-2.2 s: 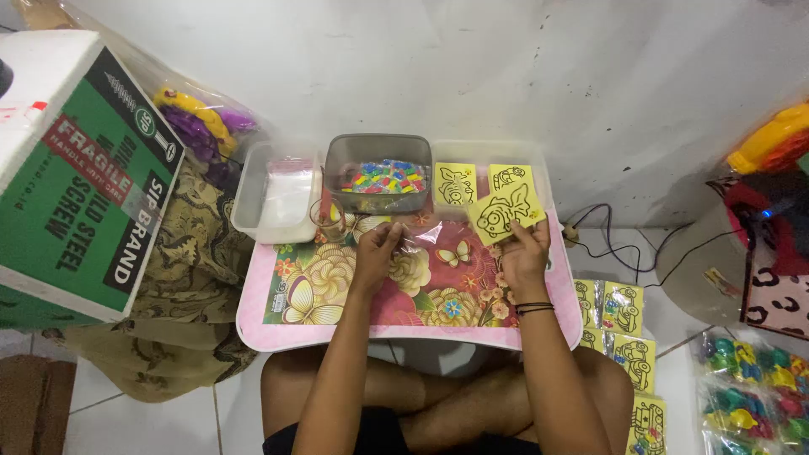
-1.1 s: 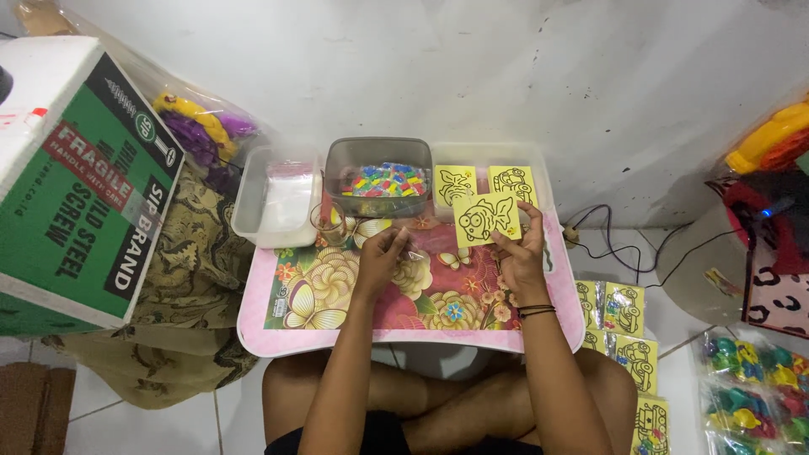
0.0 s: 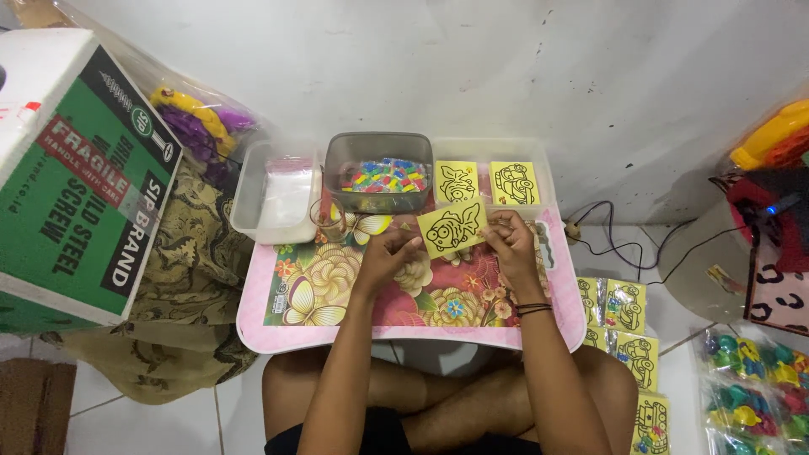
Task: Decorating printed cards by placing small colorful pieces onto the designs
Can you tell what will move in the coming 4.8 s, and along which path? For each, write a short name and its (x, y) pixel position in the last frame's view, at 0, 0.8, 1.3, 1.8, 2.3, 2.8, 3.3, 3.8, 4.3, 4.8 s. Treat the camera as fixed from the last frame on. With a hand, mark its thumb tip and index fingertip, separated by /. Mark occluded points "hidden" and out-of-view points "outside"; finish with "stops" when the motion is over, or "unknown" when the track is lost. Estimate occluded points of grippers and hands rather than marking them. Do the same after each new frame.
yellow fish picture card: (453, 227) (434, 237) (425, 243) (421, 242) (424, 241) (421, 239) (418, 236) (419, 237) (428, 244) (437, 253)
clear plastic sleeve: (442, 231) (446, 237) (439, 241) (431, 241) (429, 240) (431, 239) (429, 234) (431, 235) (439, 242) (449, 252)
small packet of colorful pieces: hidden hidden hidden hidden (358, 186) (479, 180) (493, 222) (491, 225) (449, 240) (436, 252)
left hand: (421, 239)/(425, 235) (429, 244)/(416, 255) (423, 248)/(421, 250) (421, 245)/(413, 249) (422, 243)/(417, 247) (419, 240)/(412, 243) (419, 237)/(412, 240) (421, 239)/(413, 241) (426, 248)/(423, 247) (439, 260)/(426, 263)
right hand: (486, 226)/(493, 215) (473, 234)/(467, 231) (479, 231)/(472, 236) (434, 179)/(431, 165) (381, 201)/(365, 189) (484, 179)/(483, 168) (511, 219)/(516, 213) (497, 222)/(502, 216) (461, 238)/(475, 221) (457, 253)/(461, 248)

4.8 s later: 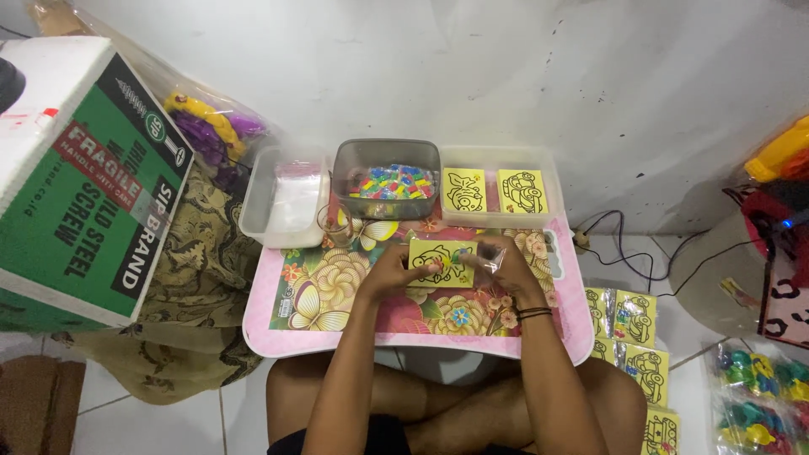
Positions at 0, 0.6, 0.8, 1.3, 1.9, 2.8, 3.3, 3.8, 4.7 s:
yellow fish picture card: (442, 263) (443, 267) (445, 268) (447, 268) (449, 266) (433, 251) (432, 250) (425, 243) (442, 246)
clear plastic sleeve: (454, 262) (453, 266) (456, 267) (457, 267) (458, 266) (444, 249) (442, 248) (433, 239) (448, 243)
small packet of colorful pieces: (441, 262) (442, 258) (440, 257) (441, 254) (440, 251) (422, 238) (420, 237) (411, 230) hidden
left hand: (444, 270)/(430, 273) (439, 268)/(424, 278) (442, 269)/(426, 275) (439, 262)/(422, 278) (438, 262)/(426, 274) (422, 244)/(423, 254) (418, 243)/(418, 252) (414, 239)/(414, 251) (416, 251)/(409, 262)
right hand: (462, 263)/(466, 257) (461, 258)/(460, 246) (461, 255)/(463, 249) (456, 258)/(458, 254) (454, 258)/(459, 255) (514, 229)/(499, 242) (511, 230)/(503, 244) (517, 202)/(506, 219) (347, 244)/(340, 237)

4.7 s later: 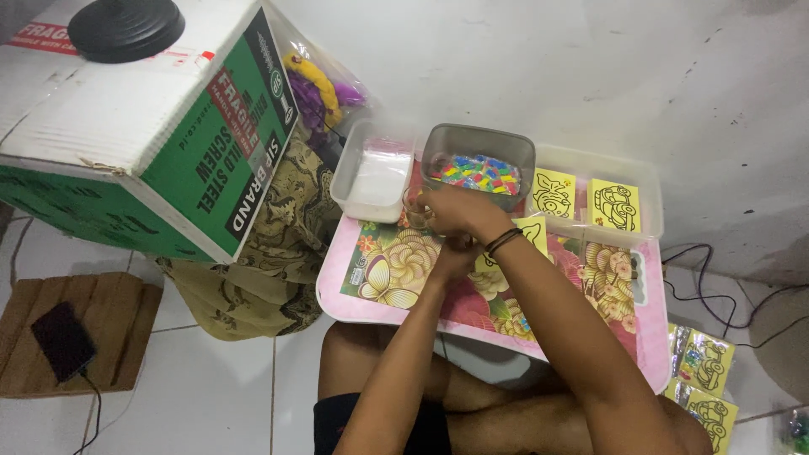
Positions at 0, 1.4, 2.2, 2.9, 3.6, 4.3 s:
thin wooden stick: hidden (595, 190) (579, 243) (585, 246) (573, 238) (576, 244)
left hand: (487, 243)/(477, 252) (489, 238)/(485, 244) (497, 227)/(496, 239) stops
right hand: (429, 223)/(422, 214) (589, 180)/(595, 180) (578, 247)/(582, 246) (594, 246)/(589, 247) (578, 249)/(581, 248) (577, 255)/(575, 244)

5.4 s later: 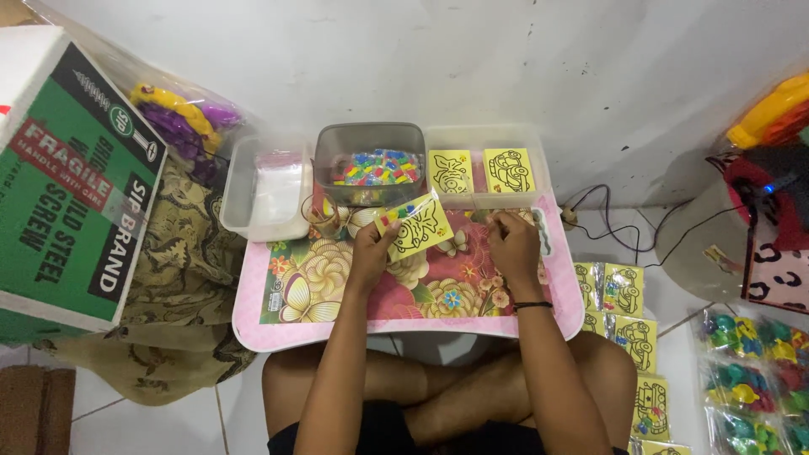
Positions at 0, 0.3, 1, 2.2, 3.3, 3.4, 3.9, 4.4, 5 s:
yellow fish picture card: (415, 226) (416, 226) (415, 226) (414, 227) (417, 237) (418, 237) (428, 245) stops
clear plastic sleeve: (422, 222) (424, 223) (424, 223) (423, 223) (428, 237) (429, 237) (439, 245) stops
small packet of colorful pieces: (399, 215) (401, 214) (400, 215) (399, 215) (404, 221) (408, 223) (425, 236) (422, 245) (419, 239)
thin wooden stick: (482, 221) (481, 221) (485, 222) (482, 222) (464, 234) (458, 237) hidden hidden hidden
left hand: (402, 219)/(405, 231) (401, 220)/(405, 232) (403, 219)/(406, 232) (403, 220)/(407, 231) (405, 228)/(407, 235) (409, 227)/(412, 232) (414, 237)/(412, 243) (425, 251)/(419, 236) (424, 249)/(418, 233)
right hand: (491, 224)/(491, 226) (484, 223)/(484, 225) (485, 224)/(495, 207) (487, 223)/(490, 205) (462, 237)/(465, 229) (456, 242)/(461, 232) (447, 250)/(446, 241) (447, 255)/(447, 247) (451, 243)/(436, 228)

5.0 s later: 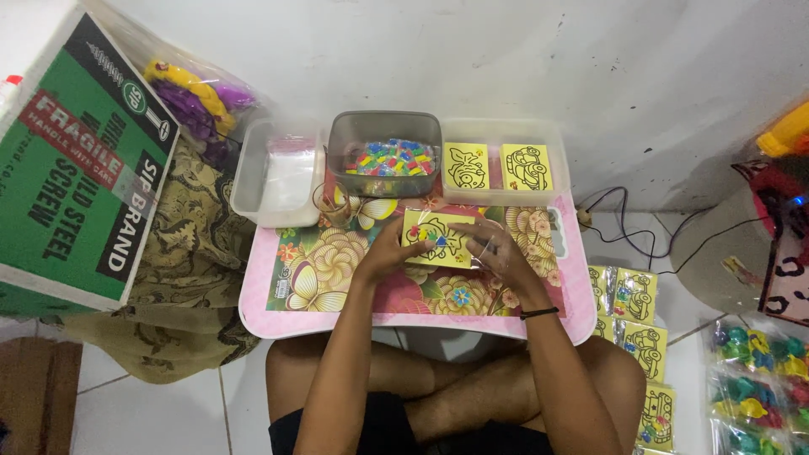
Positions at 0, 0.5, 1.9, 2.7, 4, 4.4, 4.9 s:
yellow fish picture card: (437, 239) (437, 234) (437, 237) (440, 239) (455, 252) stops
small packet of colorful pieces: (431, 235) (435, 221) (438, 226) (437, 229) (448, 262) stops
left hand: (435, 246)/(429, 229) (435, 243)/(410, 181) (432, 240)/(432, 213) (437, 243)/(439, 223) (429, 237)/(417, 193) stops
right hand: (464, 241)/(449, 225) (459, 239)/(447, 208) (470, 236)/(457, 222) (472, 232)/(454, 216) (474, 240)/(505, 183) (472, 243)/(489, 189) (456, 253)/(482, 186)

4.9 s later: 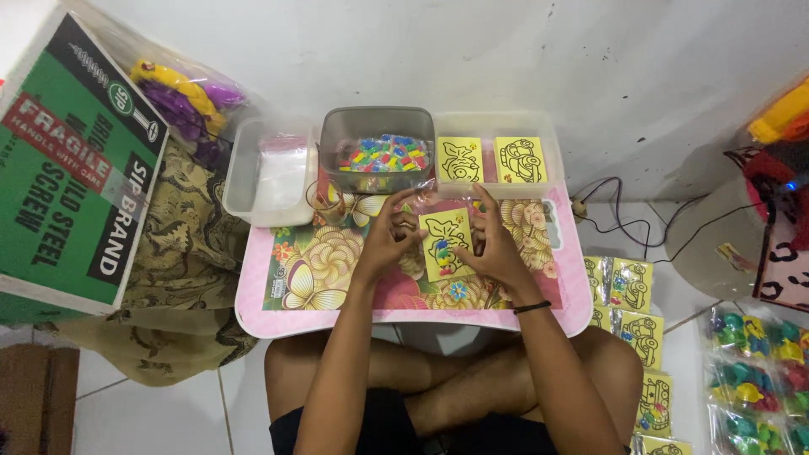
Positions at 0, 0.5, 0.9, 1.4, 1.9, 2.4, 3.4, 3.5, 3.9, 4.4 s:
yellow fish picture card: (446, 244) (450, 243) (447, 243) (443, 235) (439, 235) (439, 233) (439, 220) (439, 221) (431, 222) (430, 222)
clear plastic sleeve: (445, 235) (447, 234) (445, 235) (441, 231) (439, 231) (439, 230) (439, 219) (439, 220) (431, 222) (430, 222)
small packet of colorful pieces: (442, 255) (446, 255) (440, 253) (437, 246) (434, 238) (434, 236) (433, 227) (433, 228) (424, 228) (424, 227)
left hand: (425, 231)/(410, 189) (427, 231)/(414, 191) (425, 231)/(412, 189) (441, 231)/(406, 183) (451, 240)/(401, 180) (454, 239)/(406, 178) (429, 224)/(399, 181) (432, 227)/(408, 182) (441, 238)/(405, 175) (445, 234)/(404, 178)
right hand: (450, 250)/(475, 182) (458, 251)/(468, 185) (474, 245)/(474, 190) (469, 250)/(471, 192) (457, 252)/(468, 190) (456, 251)/(469, 191) (470, 234)/(484, 186) (467, 236)/(479, 187) (459, 241)/(463, 193) (455, 248)/(459, 196)

